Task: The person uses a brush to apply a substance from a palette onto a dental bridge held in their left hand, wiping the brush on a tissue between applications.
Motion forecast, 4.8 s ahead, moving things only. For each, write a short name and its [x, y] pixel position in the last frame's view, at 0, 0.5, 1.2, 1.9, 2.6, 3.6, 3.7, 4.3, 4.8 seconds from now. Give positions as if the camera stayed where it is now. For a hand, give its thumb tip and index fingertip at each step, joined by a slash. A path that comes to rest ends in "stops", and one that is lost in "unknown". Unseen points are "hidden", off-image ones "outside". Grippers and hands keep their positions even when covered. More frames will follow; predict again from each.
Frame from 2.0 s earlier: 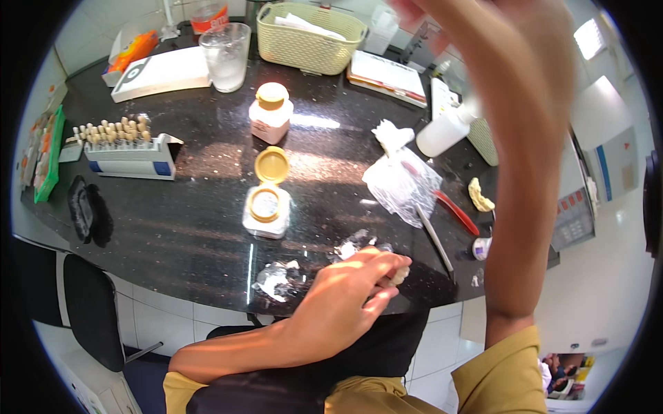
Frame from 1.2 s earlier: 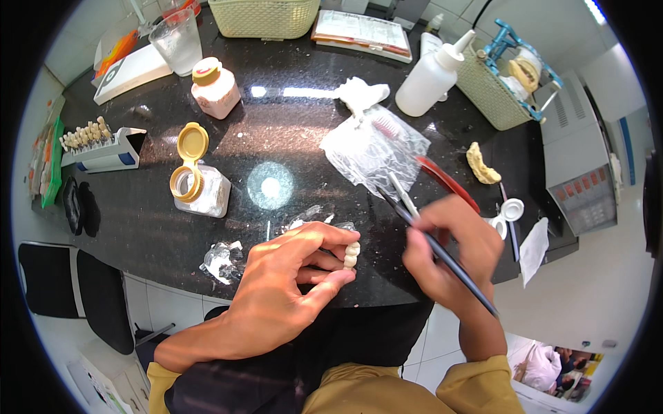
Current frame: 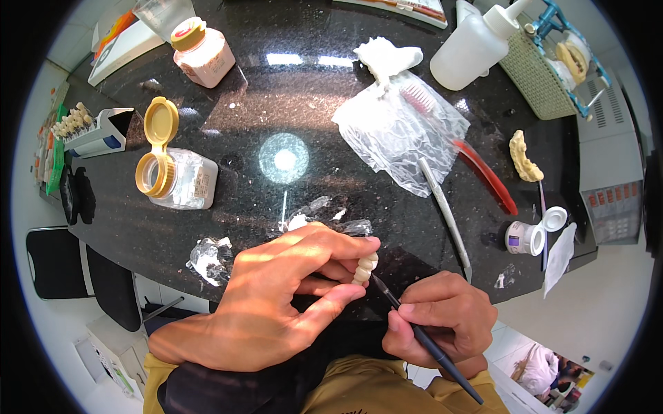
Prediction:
ivory dental bridge: [365, 269] [366, 269] [366, 270] [367, 271] [366, 270] [339, 263] [335, 265] [377, 267] [394, 273]
dark-handled fine brush: [427, 342] [426, 341] [426, 340] [424, 341] [426, 341] [550, 344] [556, 310] [538, 301] [549, 313]
white folded tissue: [559, 258] [559, 258] [559, 258] [559, 258] [559, 258] [559, 258] [560, 258] [560, 249] [557, 278]
right hand: [379, 311]/[403, 306] [378, 314]/[402, 308] [378, 313]/[401, 308] [376, 317]/[399, 309] [378, 316]/[402, 310] [572, 312]/[569, 295] [574, 271]/[575, 264] [545, 284]/[551, 280] [563, 286]/[563, 287]

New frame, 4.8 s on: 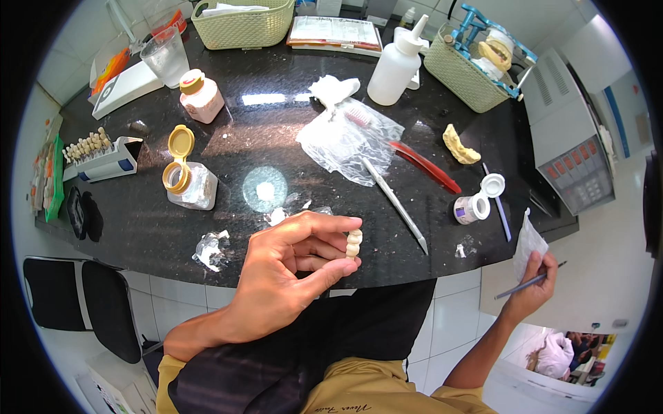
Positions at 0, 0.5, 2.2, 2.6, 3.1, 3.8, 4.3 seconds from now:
dark-handled fine brush: [530, 282] [432, 313] [393, 301] [561, 256] [515, 308] [422, 305] [413, 305]
white folded tissue: [529, 248] [432, 246] [411, 235] [510, 223] [510, 202] stops
left hand: [350, 267]/[353, 221] [350, 271]/[352, 224] [354, 281]/[354, 230] [349, 272]/[353, 228] [347, 268]/[351, 230] [346, 268]/[345, 235] [347, 270]/[346, 238]
right hand: [537, 253]/[538, 255] [407, 275]/[418, 260] [367, 267]/[370, 248] [570, 204]/[572, 197] [527, 288]/[522, 240] [375, 299]/[391, 279] [361, 288]/[377, 277]

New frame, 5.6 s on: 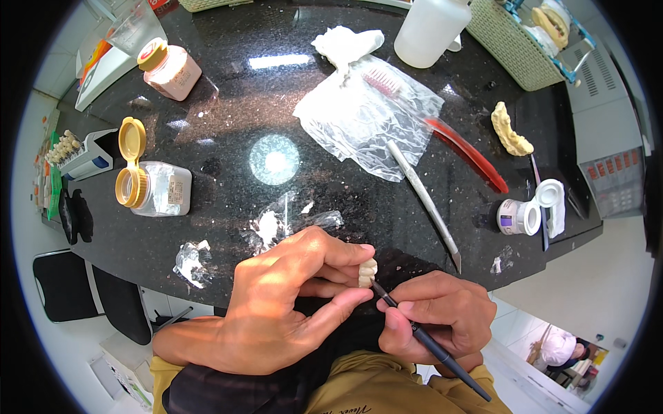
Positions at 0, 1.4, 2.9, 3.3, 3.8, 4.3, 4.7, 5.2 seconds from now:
left hand: [361, 294]/[365, 255] [359, 292]/[368, 247] [360, 293]/[374, 249] [362, 293]/[375, 247] [360, 294]/[380, 246] stops
right hand: [373, 309]/[398, 306] [373, 310]/[401, 303] [377, 309]/[405, 303] [378, 312]/[405, 304] [389, 315]/[415, 309] [384, 309]/[412, 303] stops

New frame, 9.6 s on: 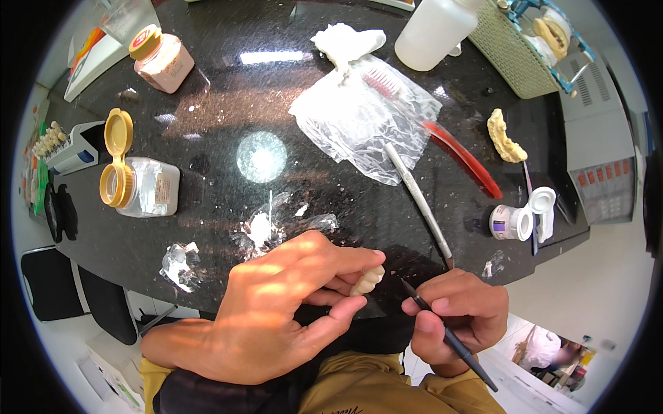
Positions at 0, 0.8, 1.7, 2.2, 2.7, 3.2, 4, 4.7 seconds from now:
ivory dental bridge: [368, 280] [352, 270] [352, 277] [352, 277] [355, 276] [367, 268] [353, 278] [354, 278]
dark-handled fine brush: [451, 337] [440, 352] [425, 349] [425, 348] [427, 348] [443, 361] [480, 292] [472, 306]
left hand: [356, 299]/[377, 254] [343, 290]/[349, 252] [343, 291]/[339, 264] [345, 293]/[341, 263] [347, 291]/[343, 262] [345, 285]/[367, 252] [301, 277]/[334, 267] [319, 278]/[333, 268]
right hand: [394, 318]/[425, 305] [381, 321]/[408, 312] [364, 310]/[400, 307] [367, 306]/[393, 308] [370, 310]/[396, 310] [383, 336]/[400, 326] [389, 294]/[407, 275] [374, 295]/[392, 285]

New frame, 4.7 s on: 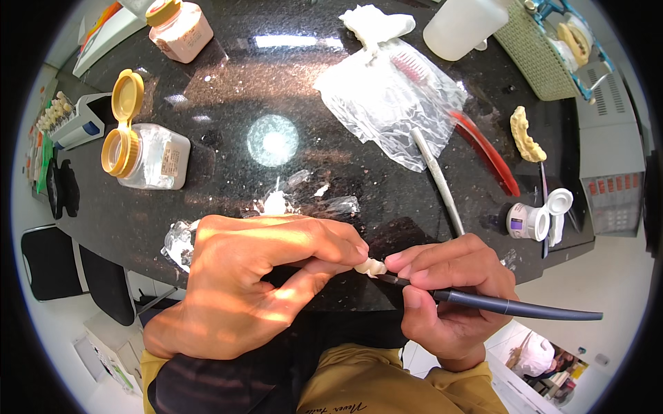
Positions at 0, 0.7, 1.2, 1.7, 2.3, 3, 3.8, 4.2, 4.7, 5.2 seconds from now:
dark-handled fine brush: [491, 303] [486, 311] [485, 311] [486, 312] [488, 312] [490, 312] [503, 293] [491, 303] [486, 307] [487, 309]

